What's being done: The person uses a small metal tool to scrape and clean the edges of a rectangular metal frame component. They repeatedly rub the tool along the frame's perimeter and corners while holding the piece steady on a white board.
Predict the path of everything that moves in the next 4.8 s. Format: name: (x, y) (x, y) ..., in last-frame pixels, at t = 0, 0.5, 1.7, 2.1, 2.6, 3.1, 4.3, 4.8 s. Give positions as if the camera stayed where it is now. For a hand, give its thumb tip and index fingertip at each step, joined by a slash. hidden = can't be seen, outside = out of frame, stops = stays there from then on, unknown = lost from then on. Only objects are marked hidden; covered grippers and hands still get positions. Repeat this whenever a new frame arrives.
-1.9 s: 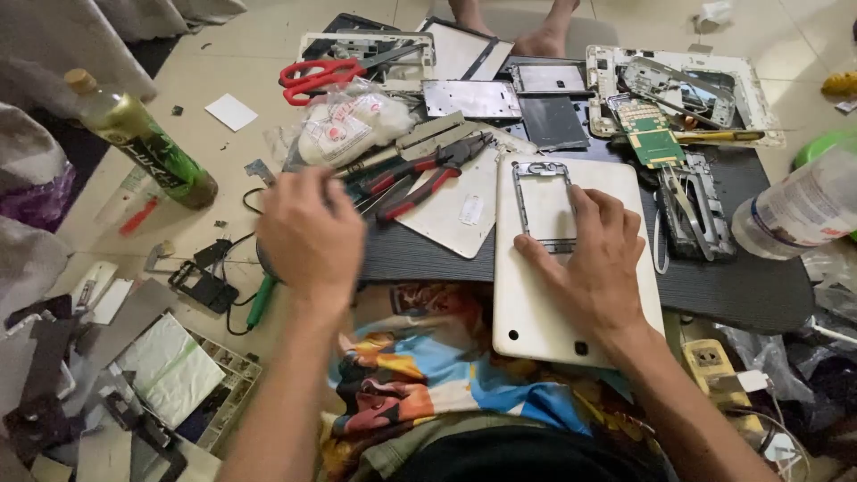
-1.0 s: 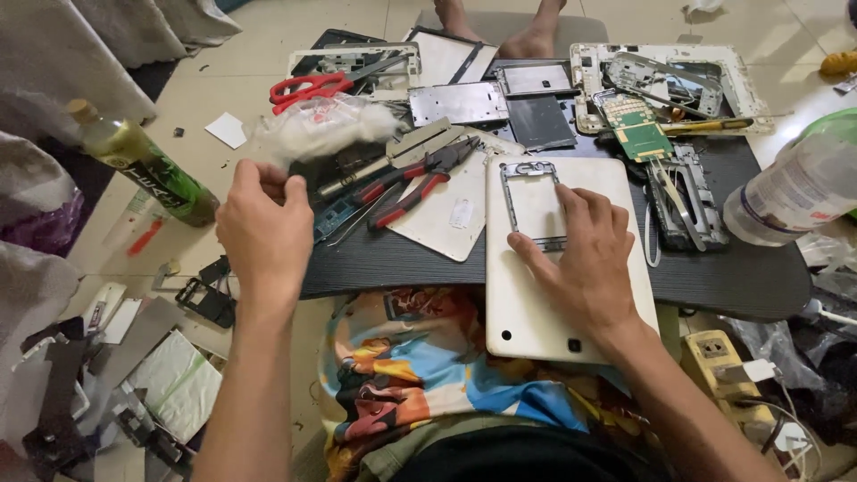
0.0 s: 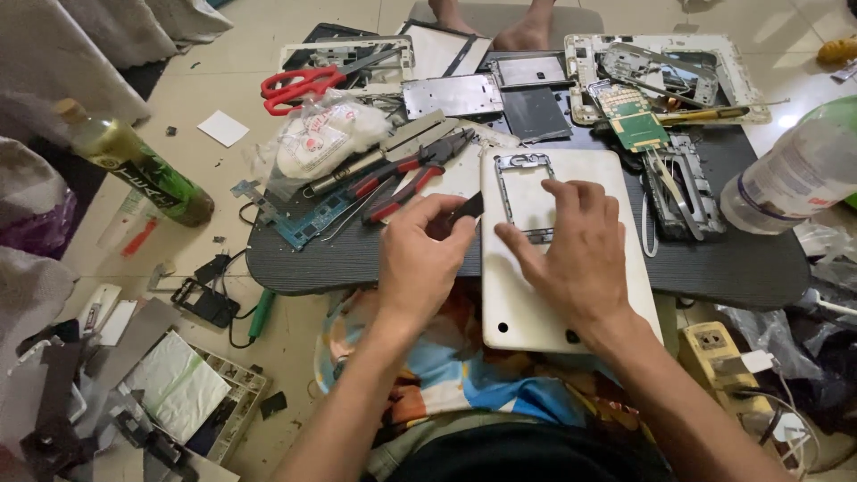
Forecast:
rectangular metal phone frame: (526, 198) (513, 213) (514, 211) (501, 200) stops
left hand: (469, 222)/(468, 209) (461, 218)/(467, 213) (459, 203)/(462, 211) (468, 223)/(471, 216) (476, 222)/(479, 225) (475, 221)/(472, 231) (471, 216)/(473, 222) (467, 214)/(471, 219)
right hand: (501, 221)/(547, 183) (512, 248)/(535, 185) (509, 239)/(530, 188) (504, 238)/(521, 161) (508, 236)/(509, 170) stops

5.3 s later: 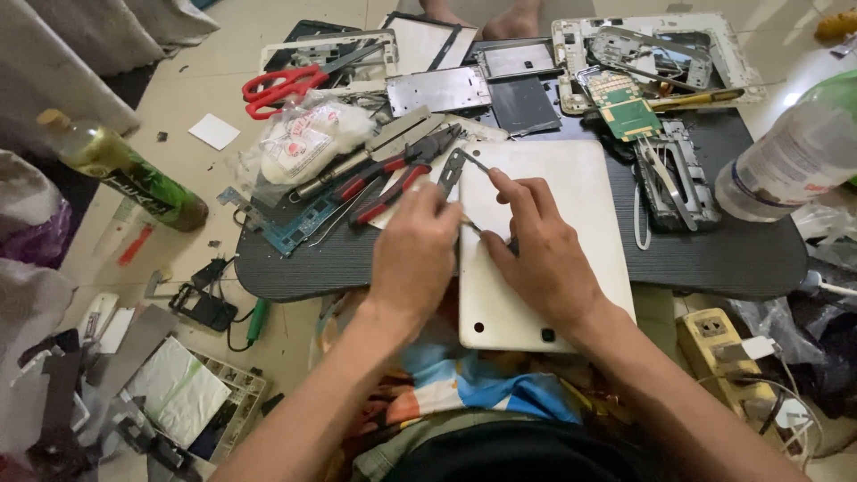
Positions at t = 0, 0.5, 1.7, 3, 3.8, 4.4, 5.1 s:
rectangular metal phone frame: (478, 193) (477, 184) (468, 187) (468, 189) (471, 185) (467, 187) (460, 190)
left hand: (446, 211)/(453, 215) (437, 206)/(446, 203) (473, 244)/(484, 235) (458, 229)/(469, 222) (442, 209)/(454, 205) (471, 224)/(475, 227) (401, 165)/(417, 147)
right hand: (493, 232)/(494, 165) (487, 213)/(512, 210) (493, 202)/(516, 231) (493, 202)/(516, 232) (495, 202)/(514, 228) (489, 207)/(511, 229) (487, 207)/(505, 228)

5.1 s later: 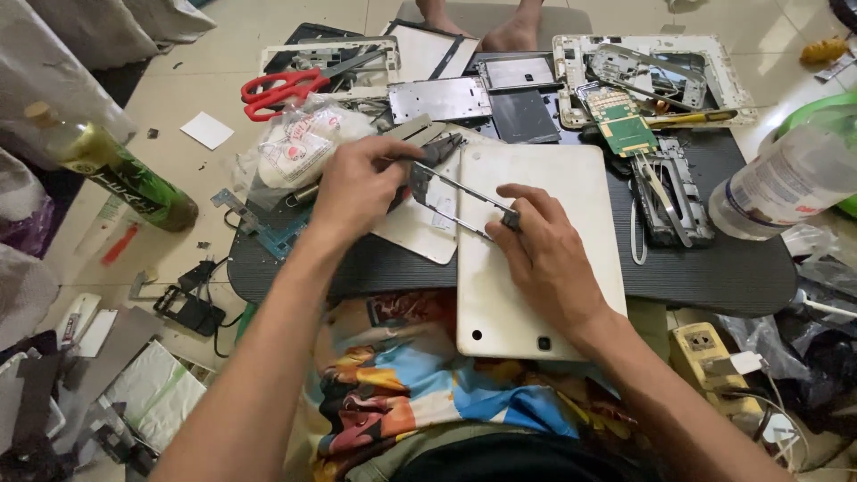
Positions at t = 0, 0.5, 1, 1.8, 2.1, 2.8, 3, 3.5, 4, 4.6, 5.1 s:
rectangular metal phone frame: (462, 199) (467, 191) (507, 163) (482, 186) (481, 181) (478, 181) (479, 181) (479, 182) (480, 186) (476, 179) (473, 178)
small black sandpaper piece: (412, 161) (419, 142) (484, 197) (490, 197) (498, 181) (502, 174) (502, 175) (502, 175) (501, 179) (490, 193) (490, 212)
small metal scraping tool: hidden hidden hidden hidden hidden hidden hidden hidden (430, 220) (449, 210) (446, 201)
left hand: (403, 173)/(419, 156) (400, 150)/(413, 135) (463, 199)/(474, 188) (473, 190)/(473, 187) (435, 194)/(437, 196) (422, 218)/(416, 215) (429, 224)/(410, 220) (421, 228)/(405, 232) (421, 228)/(421, 214) (446, 217)/(443, 219) (448, 207)/(451, 215)
right hand: (490, 217)/(506, 239) (494, 212)/(494, 237) (528, 182)/(510, 204) (495, 202)/(480, 222) (508, 196)/(489, 227) (503, 199)/(487, 220) (503, 197)/(485, 217) (503, 199)/(486, 216) (507, 203)/(488, 212) (498, 206)/(490, 232) (497, 202)/(501, 228)

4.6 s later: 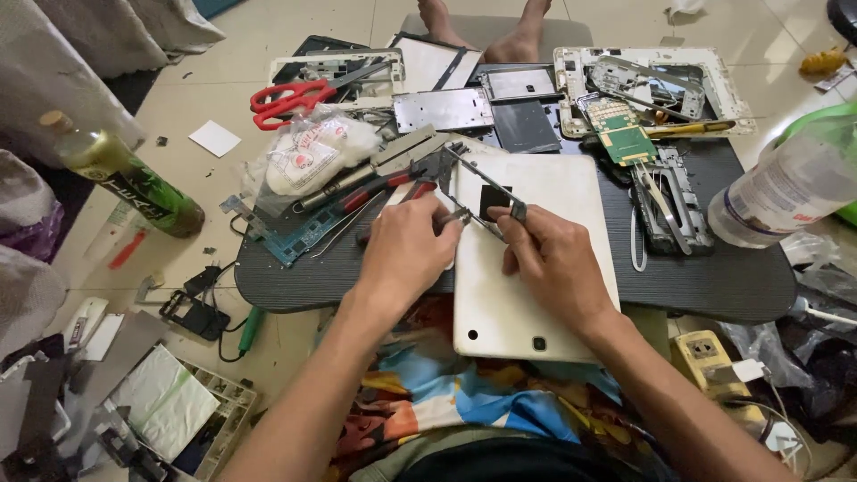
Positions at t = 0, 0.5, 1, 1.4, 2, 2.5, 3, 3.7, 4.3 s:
small black sandpaper piece: (494, 201) (493, 220) stops
small metal scraping tool: (454, 217) (451, 209) (455, 206) (455, 211) (454, 212) (454, 209) (452, 207) (446, 201) (440, 199)
left hand: (451, 224)/(447, 226) (453, 214)/(455, 222) (458, 205)/(457, 216) (464, 210)/(458, 223) (463, 209)/(457, 223) (461, 209)/(457, 222) (462, 207)/(456, 218) (453, 202)/(449, 208) (447, 200)/(446, 206)

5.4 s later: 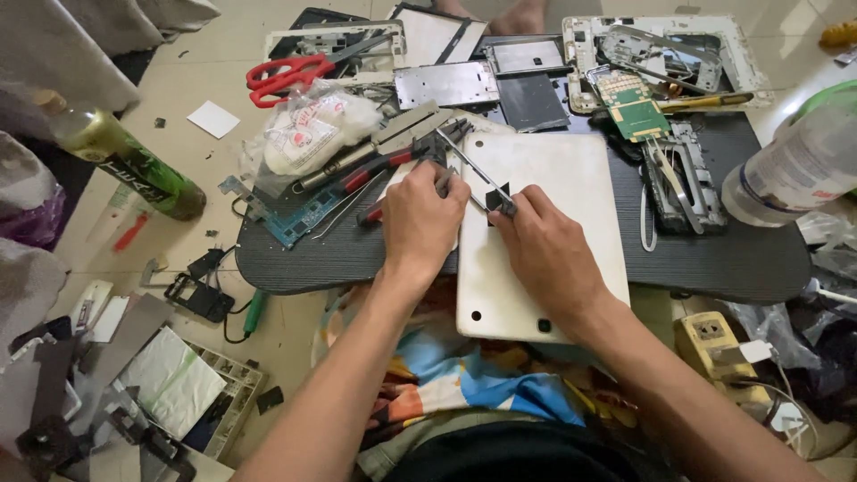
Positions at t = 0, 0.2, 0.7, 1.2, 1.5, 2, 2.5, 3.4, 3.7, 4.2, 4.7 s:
small metal scraping tool: (443, 179) (445, 181) (447, 184) (449, 184) (443, 180) (444, 181) (446, 186) (454, 195) stops
left hand: (453, 179)/(451, 189) (453, 181)/(450, 191) (455, 185)/(452, 193) (453, 184)/(449, 194) (454, 182)/(448, 192) (449, 181)/(449, 193) (459, 187)/(454, 195) (466, 195)/(461, 206) (460, 193)/(459, 205) (468, 198)/(462, 207) (466, 196)/(465, 209)

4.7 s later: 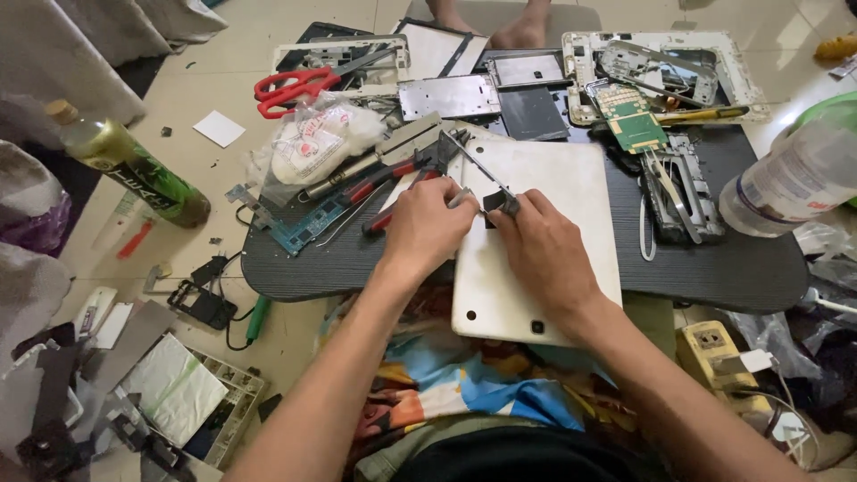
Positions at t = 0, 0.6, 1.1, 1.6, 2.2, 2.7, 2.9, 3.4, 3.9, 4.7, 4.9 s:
small black sandpaper piece: (493, 202) (493, 202) (484, 183) (480, 186) hidden hidden hidden hidden hidden hidden hidden
small metal scraping tool: (458, 198) (427, 194) hidden hidden hidden hidden hidden hidden hidden hidden hidden
left hand: (467, 202)/(466, 214) (438, 197)/(420, 193) (467, 200)/(469, 170) (477, 196)/(478, 193) (480, 200)/(484, 208) (457, 183)/(461, 188) (459, 190)/(465, 194) (477, 190)/(479, 203) (479, 203)/(488, 210) (469, 195)/(478, 201) (475, 201)/(482, 205)
right hand: (498, 205)/(505, 222) (502, 202)/(496, 213) (491, 209)/(481, 206) (507, 192)/(505, 200) (510, 195)/(506, 215) stops

